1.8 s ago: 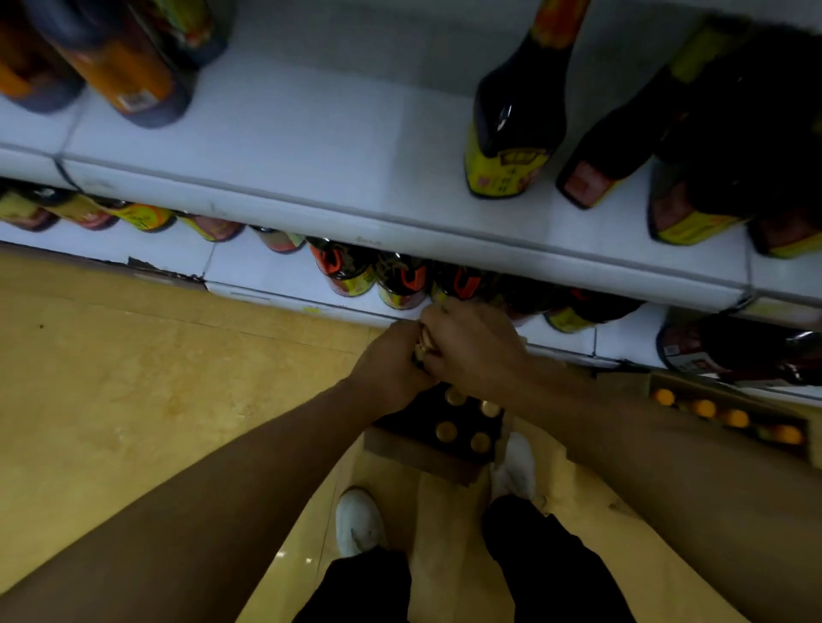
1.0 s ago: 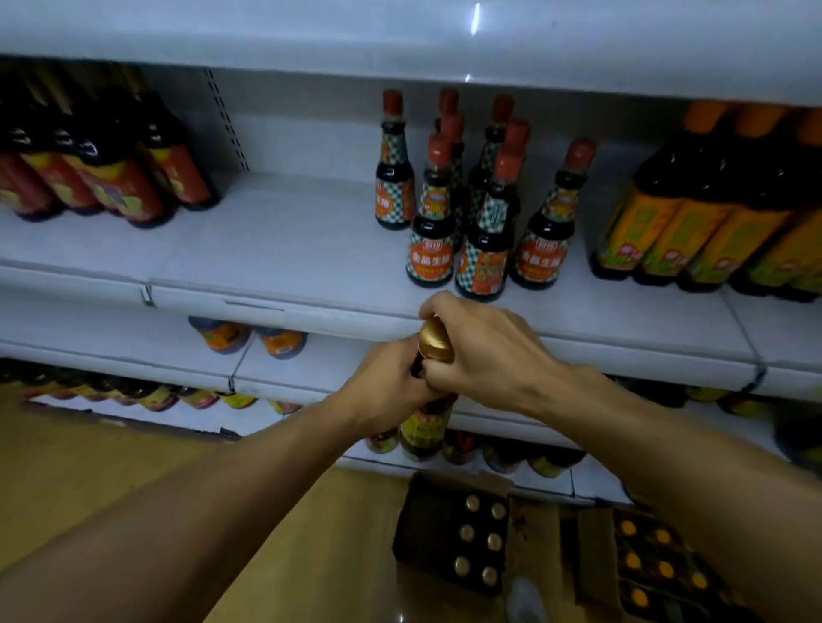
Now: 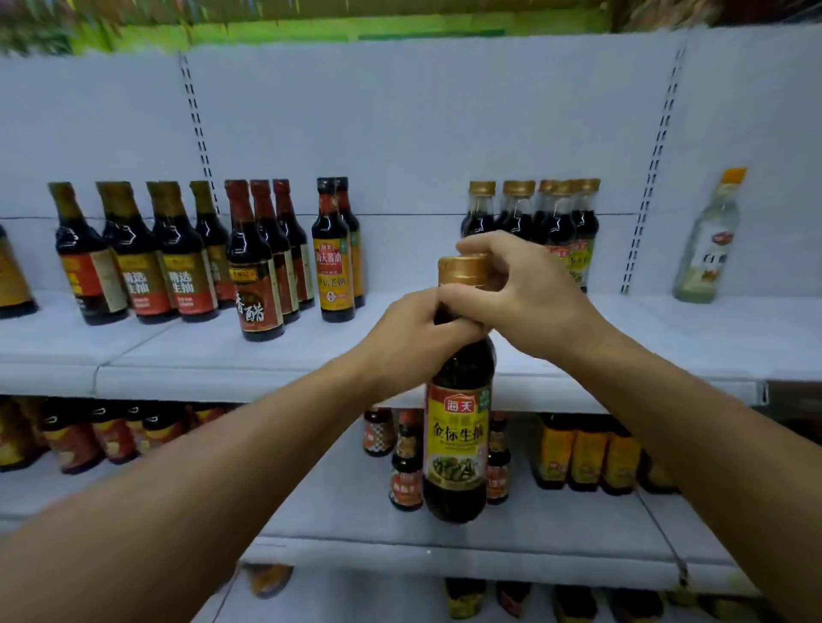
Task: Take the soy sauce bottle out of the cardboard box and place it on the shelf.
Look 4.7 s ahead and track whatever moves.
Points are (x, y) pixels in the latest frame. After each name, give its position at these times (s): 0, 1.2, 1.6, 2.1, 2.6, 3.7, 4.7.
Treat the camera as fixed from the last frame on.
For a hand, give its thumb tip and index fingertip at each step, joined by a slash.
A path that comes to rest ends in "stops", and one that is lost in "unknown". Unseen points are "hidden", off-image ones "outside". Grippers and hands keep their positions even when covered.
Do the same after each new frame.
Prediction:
gold-capped soy sauce bottle with yellow label: (460, 398) (606, 250) (610, 249) (597, 247) (597, 247) (606, 254) hidden
left hand: (484, 321)/(489, 322) (619, 238)/(619, 215) (609, 288)/(610, 262) (588, 292)/(581, 277) (582, 299)/(570, 279) (537, 367)/(540, 352) outside/(481, 605)
right hand: (441, 286)/(455, 239) (577, 292)/(592, 268) (588, 283)/(604, 262) (578, 280)/(594, 257) (578, 281)/(588, 256) (531, 334)/(554, 285) (467, 614)/(466, 591)

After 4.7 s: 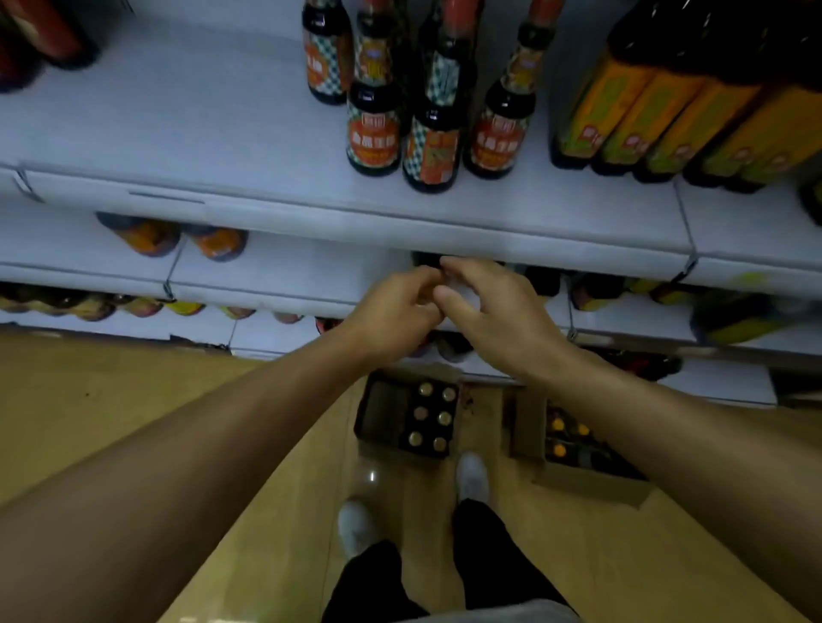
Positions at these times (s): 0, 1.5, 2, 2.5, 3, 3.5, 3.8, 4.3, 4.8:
gold-capped soy sauce bottle with yellow label: (415, 441) (415, 441) (406, 445) (404, 430) (401, 401) (394, 342) (381, 311) outside hidden
left hand: (439, 301)/(456, 281) (407, 439)/(405, 425) (404, 444)/(398, 435) (406, 439)/(401, 416) (417, 409)/(406, 387) (417, 354)/(411, 344) (415, 299)/(406, 286) outside unknown
right hand: (439, 288)/(440, 265) (417, 433)/(419, 435) (408, 441)/(405, 432) (407, 432)/(404, 420) (399, 402)/(399, 392) (392, 343)/(397, 319) (371, 274)/(372, 236) unknown

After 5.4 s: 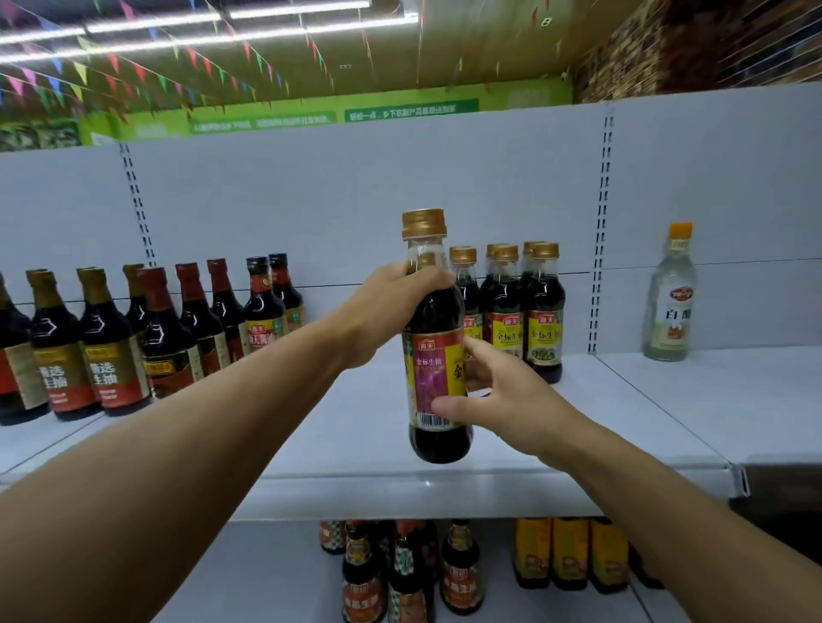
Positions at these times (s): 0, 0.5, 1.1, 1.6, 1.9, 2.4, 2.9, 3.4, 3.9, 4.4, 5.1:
left hand: (453, 274)/(456, 293) (466, 295)/(462, 289) (445, 350)/(430, 319) (434, 347)/(433, 308) (431, 346)/(432, 312) (430, 342)/(428, 307) (429, 368)/(420, 341) (404, 440)/(387, 390) (396, 501)/(398, 441) (365, 619)/(385, 589) outside
right hand: (432, 402)/(429, 351) (419, 379)/(441, 344) (415, 369)/(448, 347) (419, 371)/(439, 350) (418, 370)/(441, 351) (418, 368)/(429, 363) (411, 370)/(434, 366) (425, 401)/(439, 378) (392, 478)/(394, 439) (362, 587)/(359, 552) outside

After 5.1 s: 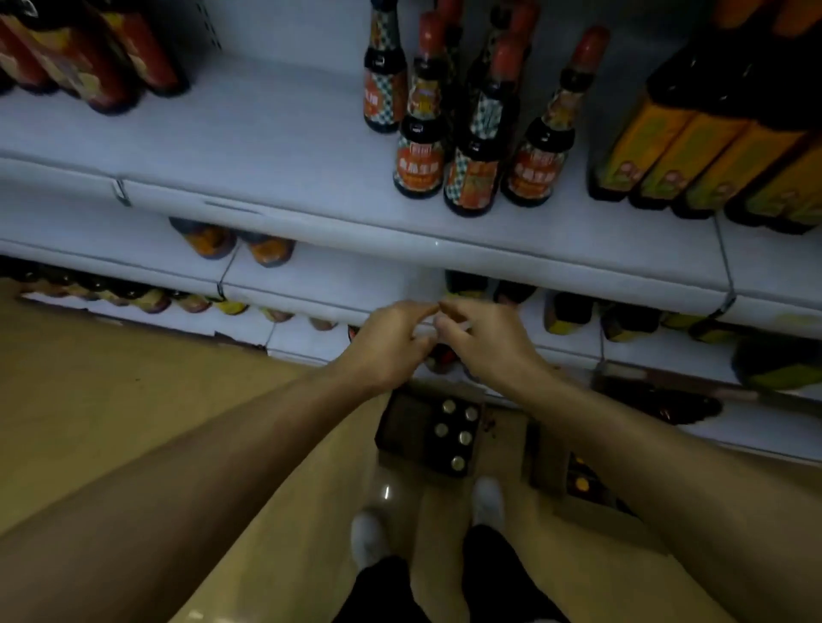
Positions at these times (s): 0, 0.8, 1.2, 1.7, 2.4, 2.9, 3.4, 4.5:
gold-capped soy sauce bottle with yellow label: (441, 432) (441, 432) (441, 432) (435, 435) (432, 422) (435, 383) (424, 332) hidden
left hand: (437, 330)/(449, 317) (422, 420)/(425, 414) (422, 430)/(422, 424) (419, 437)/(420, 429) (431, 433)/(433, 412) (444, 396)/(447, 389) (451, 321)/(443, 308) unknown
right hand: (438, 314)/(433, 320) (450, 411)/(448, 413) (442, 441)/(439, 428) (438, 440)/(430, 422) (434, 426)/(434, 416) (428, 387)/(431, 363) (411, 297)/(418, 242) unknown

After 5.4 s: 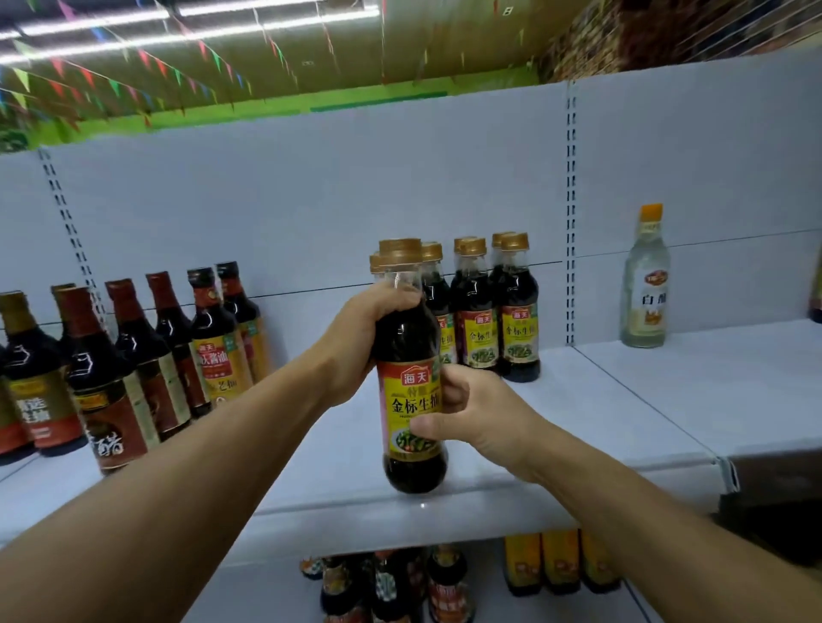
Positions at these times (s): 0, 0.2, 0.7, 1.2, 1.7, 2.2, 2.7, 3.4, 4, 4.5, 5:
gold-capped soy sauce bottle with yellow label: (410, 372) (437, 340) (446, 337) (440, 334) (439, 332) (437, 334) (429, 340) stops
left hand: (416, 299)/(428, 302) (430, 306)/(442, 316) (397, 393)/(386, 368) (408, 395)/(403, 353) (407, 400)/(403, 356) (408, 409)/(406, 365) (367, 459)/(349, 406) outside outside outside outside
right hand: (412, 428)/(409, 385) (431, 390)/(433, 355) (435, 371)/(446, 346) (437, 372)/(443, 341) (438, 368)/(439, 341) (439, 371)/(440, 353) (381, 421)/(380, 407) outside outside outside outside

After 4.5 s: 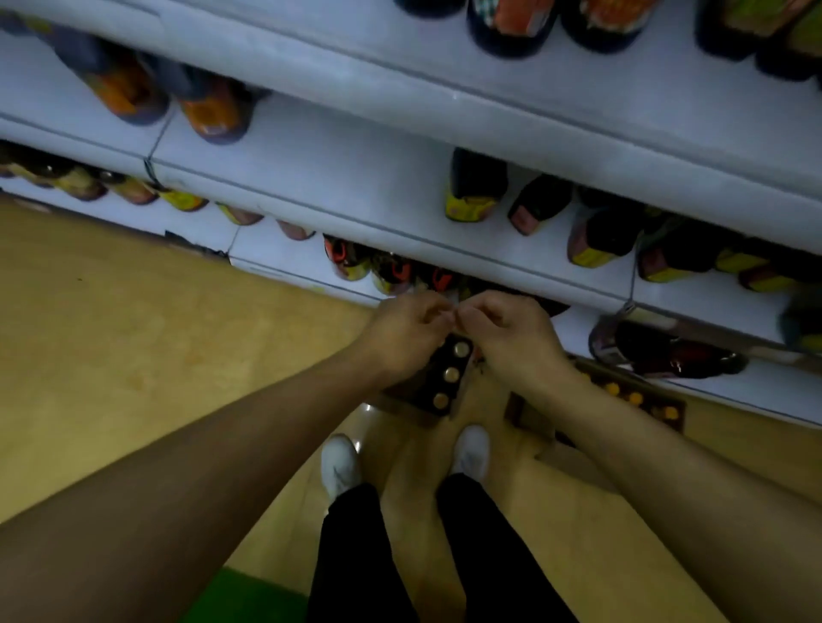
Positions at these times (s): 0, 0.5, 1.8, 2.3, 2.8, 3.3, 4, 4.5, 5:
gold-capped soy sauce bottle with yellow label: (434, 348) (434, 348) (428, 346) (424, 348) (422, 311) (412, 192) hidden hidden hidden
left hand: (450, 311)/(459, 311) (427, 356)/(429, 365) (418, 356)/(416, 349) (428, 356)/(428, 331) (435, 334)/(433, 316) (458, 205)/(465, 167) unknown
right hand: (462, 302)/(451, 317) (451, 349)/(453, 369) (432, 349)/(429, 336) (429, 352)/(430, 346) (404, 321)/(411, 281) (388, 156)/outside unknown

